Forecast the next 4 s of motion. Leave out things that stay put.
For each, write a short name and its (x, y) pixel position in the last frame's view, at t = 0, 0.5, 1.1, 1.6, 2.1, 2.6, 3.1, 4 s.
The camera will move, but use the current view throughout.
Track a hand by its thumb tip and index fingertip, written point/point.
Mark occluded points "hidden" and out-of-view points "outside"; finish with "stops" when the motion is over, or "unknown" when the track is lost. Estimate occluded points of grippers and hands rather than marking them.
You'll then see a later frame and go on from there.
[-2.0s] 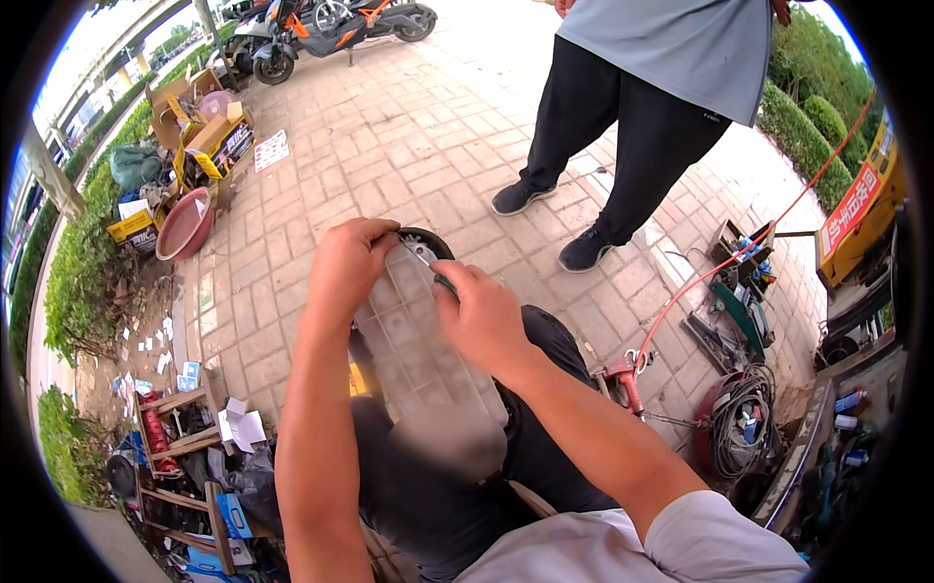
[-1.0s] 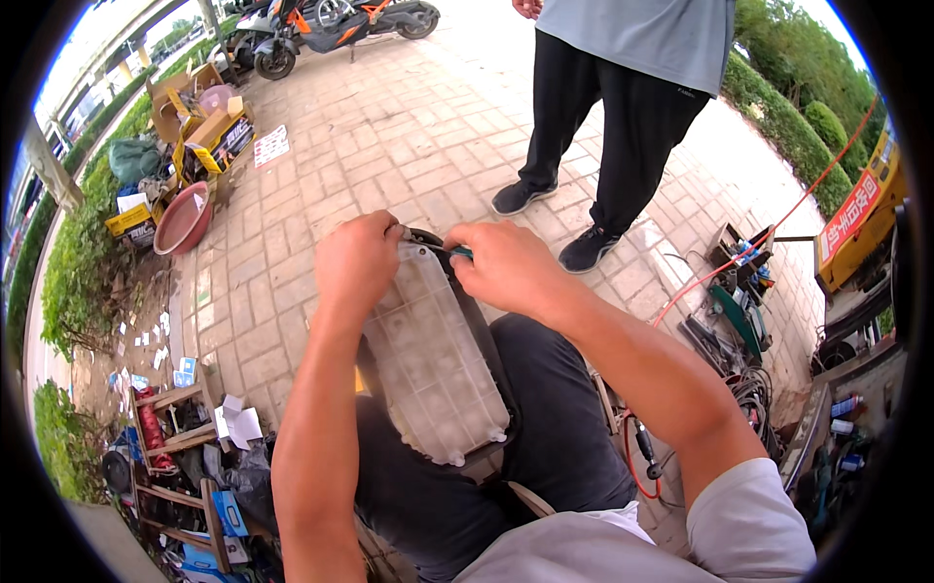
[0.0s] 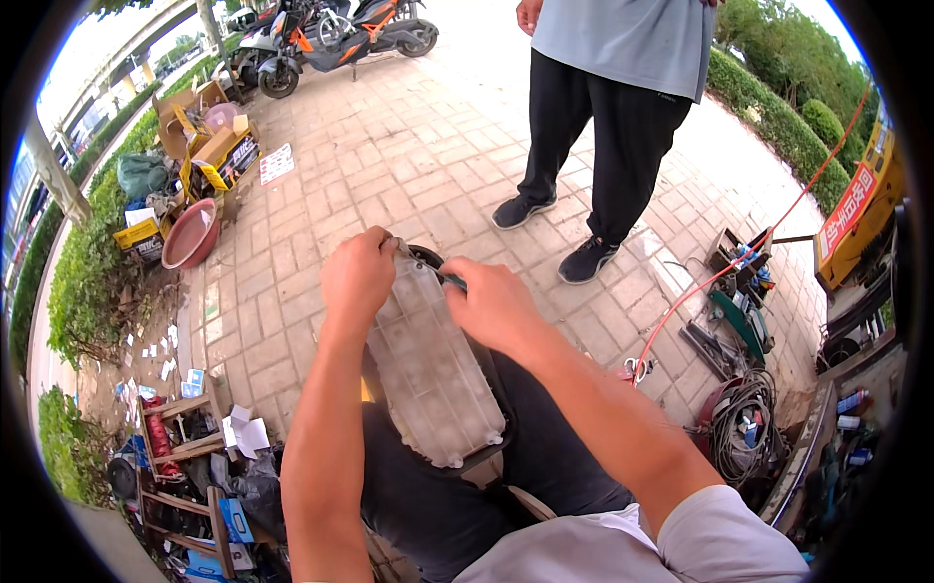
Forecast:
green-handled screwdriver: (445, 278) (448, 267) (442, 289) (453, 273) (454, 278) (441, 286) (443, 290) (465, 263)
right hand: (449, 286)/(447, 273) (454, 276)/(450, 274) (446, 304)/(446, 287) (459, 281)/(456, 272) (453, 287)/(452, 273) (449, 306)/(448, 289) (447, 305)/(448, 283) (468, 269)/(463, 263)

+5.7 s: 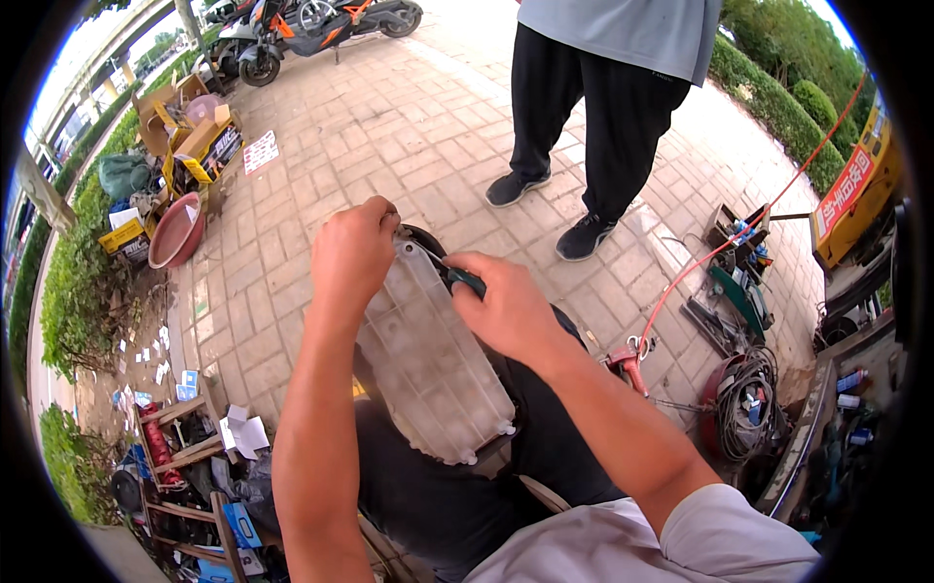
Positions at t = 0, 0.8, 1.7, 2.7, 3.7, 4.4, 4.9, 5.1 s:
green-handled screwdriver: (454, 274) (430, 271) (425, 267) (441, 257) (449, 247) (445, 237) stops
right hand: (460, 287)/(451, 263) (434, 312)/(439, 276) (431, 315)/(427, 272) (462, 282)/(447, 264) (472, 274)/(457, 249) (462, 251)/(449, 236) (457, 248)/(443, 232) (454, 248)/(440, 242)

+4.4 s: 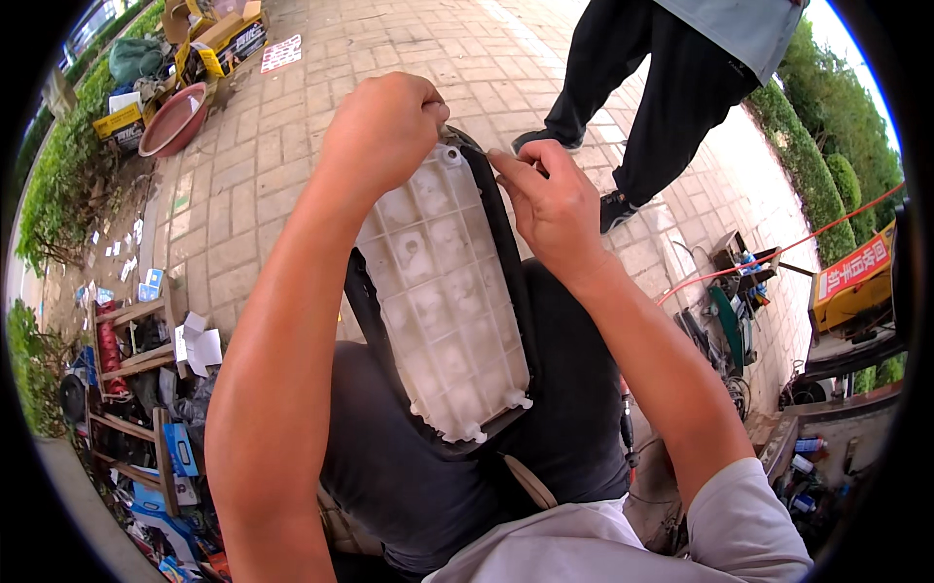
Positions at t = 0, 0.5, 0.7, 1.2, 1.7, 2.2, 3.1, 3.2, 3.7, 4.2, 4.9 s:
black scooter seat with white plastic base: (439, 287) (442, 291) (440, 295) (435, 289) (420, 286) (409, 282) (399, 287) (403, 287) (391, 292) (376, 289) (383, 279)
green-handled screwdriver: (489, 157) (482, 155) (482, 161) (509, 176) (474, 175) (419, 163) (412, 180) (418, 190) (382, 183) (359, 202) (377, 159)
left hand: (437, 111)/(429, 111) (431, 109)/(419, 114) (427, 112)/(416, 116) (428, 130)/(421, 122) (386, 128)/(392, 116) (312, 150)/(318, 123) (294, 150)/(291, 147) (297, 149)/(295, 146) (291, 147)/(289, 148) (300, 157)/(297, 158) (283, 138)/(283, 138)
right hand: (504, 179)/(495, 158) (499, 174)/(487, 153) (495, 173)/(478, 164) (485, 194)/(490, 166) (453, 200)/(446, 182) (404, 192)/(405, 186) (429, 220)/(433, 192) (426, 219)/(432, 194) (391, 197)/(395, 190) (365, 219)/(378, 210) (415, 172)/(412, 178)

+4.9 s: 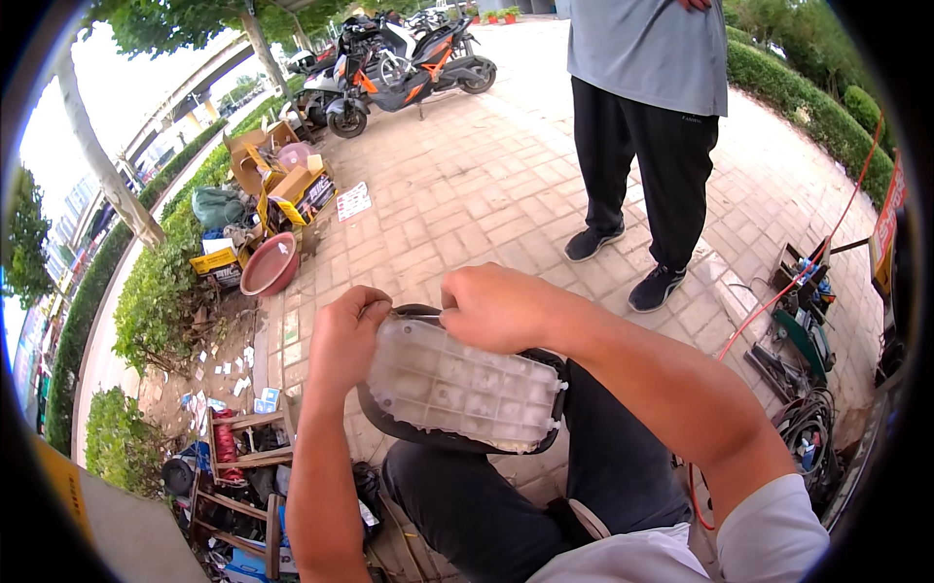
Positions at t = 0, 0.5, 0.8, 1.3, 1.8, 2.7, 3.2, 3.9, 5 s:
green-handled screwdriver: (439, 315) (425, 333) (423, 331) (410, 350) (421, 369) (415, 363) (451, 354) (443, 344) (438, 360)
left hand: (383, 306)/(382, 304) (378, 321)/(379, 319) (382, 316)/(384, 314) (372, 331)/(375, 329) (369, 326)/(366, 326) (372, 331)/(369, 332) (376, 334)/(373, 320) (367, 324)/(364, 320) (386, 322)/(382, 316)
right hand: (460, 319)/(463, 320) (442, 350)/(450, 342) (435, 342)/(446, 335) (426, 365)/(430, 357) (426, 381)/(437, 373) (426, 384)/(434, 375) (454, 365)/(464, 352) (451, 347)/(456, 344) (436, 370)/(449, 367)

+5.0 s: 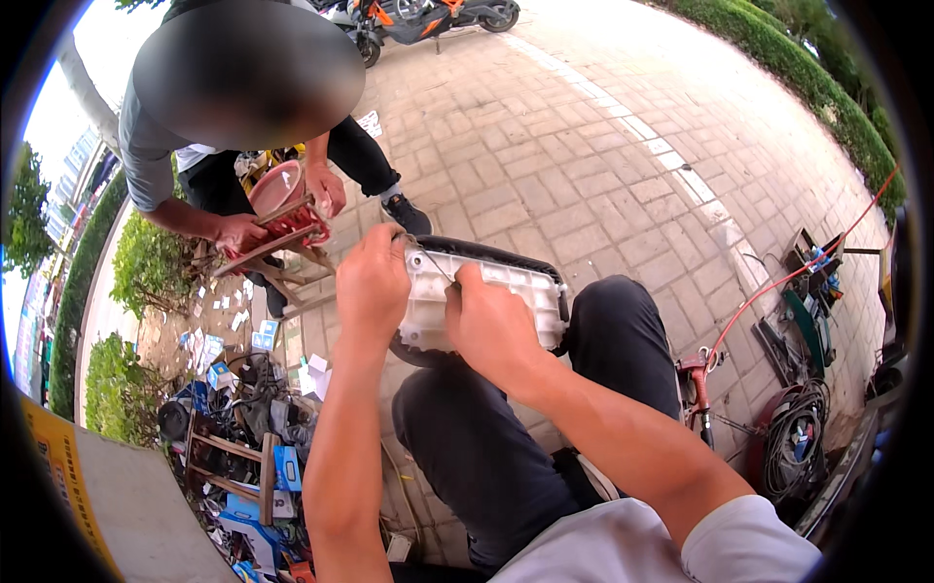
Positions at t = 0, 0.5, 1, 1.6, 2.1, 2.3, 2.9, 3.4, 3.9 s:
black scooter seat with white plastic base: (470, 303) (471, 293) (455, 292) (471, 315) (469, 317) (481, 313) (492, 319) (500, 297) (510, 324)
green-handled screwdriver: (454, 286) (440, 279) (440, 272) (522, 240) (506, 248) (508, 233) (482, 237) (489, 218) (509, 240)
left hand: (399, 241)/(394, 235) (365, 257)/(362, 251) (354, 254)/(360, 253) (362, 230)/(372, 232) (374, 245)/(378, 227) (383, 265)/(389, 232) (370, 270)/(368, 270) (524, 371)/(520, 336) (438, 302)/(429, 277)
right hand: (452, 296)/(466, 295) (442, 292)/(453, 286) (439, 275)/(447, 265) (514, 251)/(516, 242) (499, 263)/(505, 246) (504, 249)/(511, 225) (482, 259)/(488, 233) (491, 239)/(499, 215) (509, 256)/(512, 232)

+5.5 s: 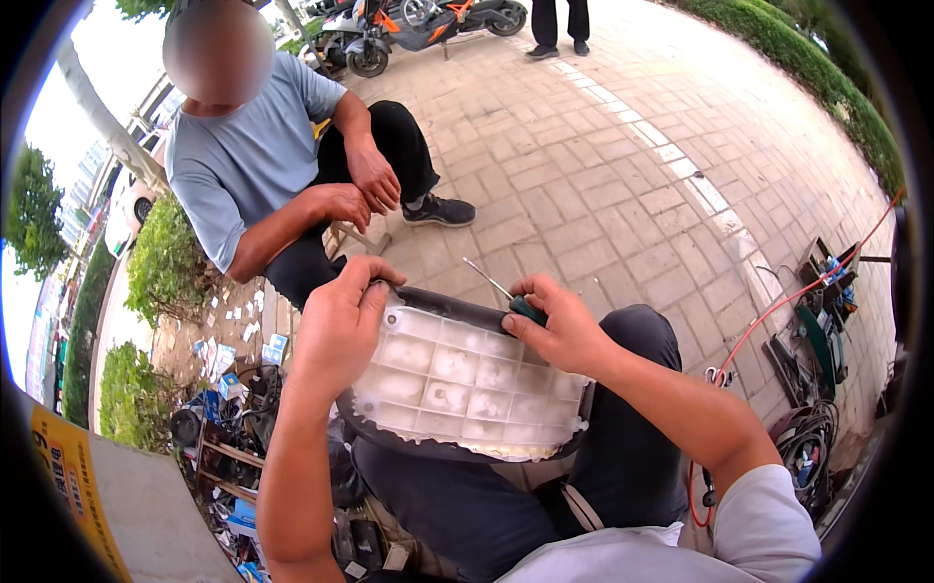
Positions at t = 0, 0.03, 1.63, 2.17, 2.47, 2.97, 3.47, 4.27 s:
black scooter seat with white plastic base: (464, 376) (462, 377) (450, 335) (408, 378) (427, 385) (425, 388) (425, 392) (418, 392)
green-handled screwdriver: (515, 303) (516, 305) (511, 272) (429, 328) (427, 324) (412, 344) (413, 363) (427, 348)
left hand: (381, 288)/(391, 281) (383, 287)/(394, 280) (378, 218)/(379, 213) (341, 259)/(349, 254) (345, 271)/(353, 267) (338, 276)/(348, 272) (328, 275)/(335, 270) (325, 282)/(332, 275)
right hand: (506, 322)/(512, 298) (506, 324)/(513, 298) (510, 290)/(516, 254) (436, 348)/(425, 319) (440, 344)/(432, 321) (420, 363)/(414, 334) (414, 384)/(409, 349) (429, 370)/(420, 343)

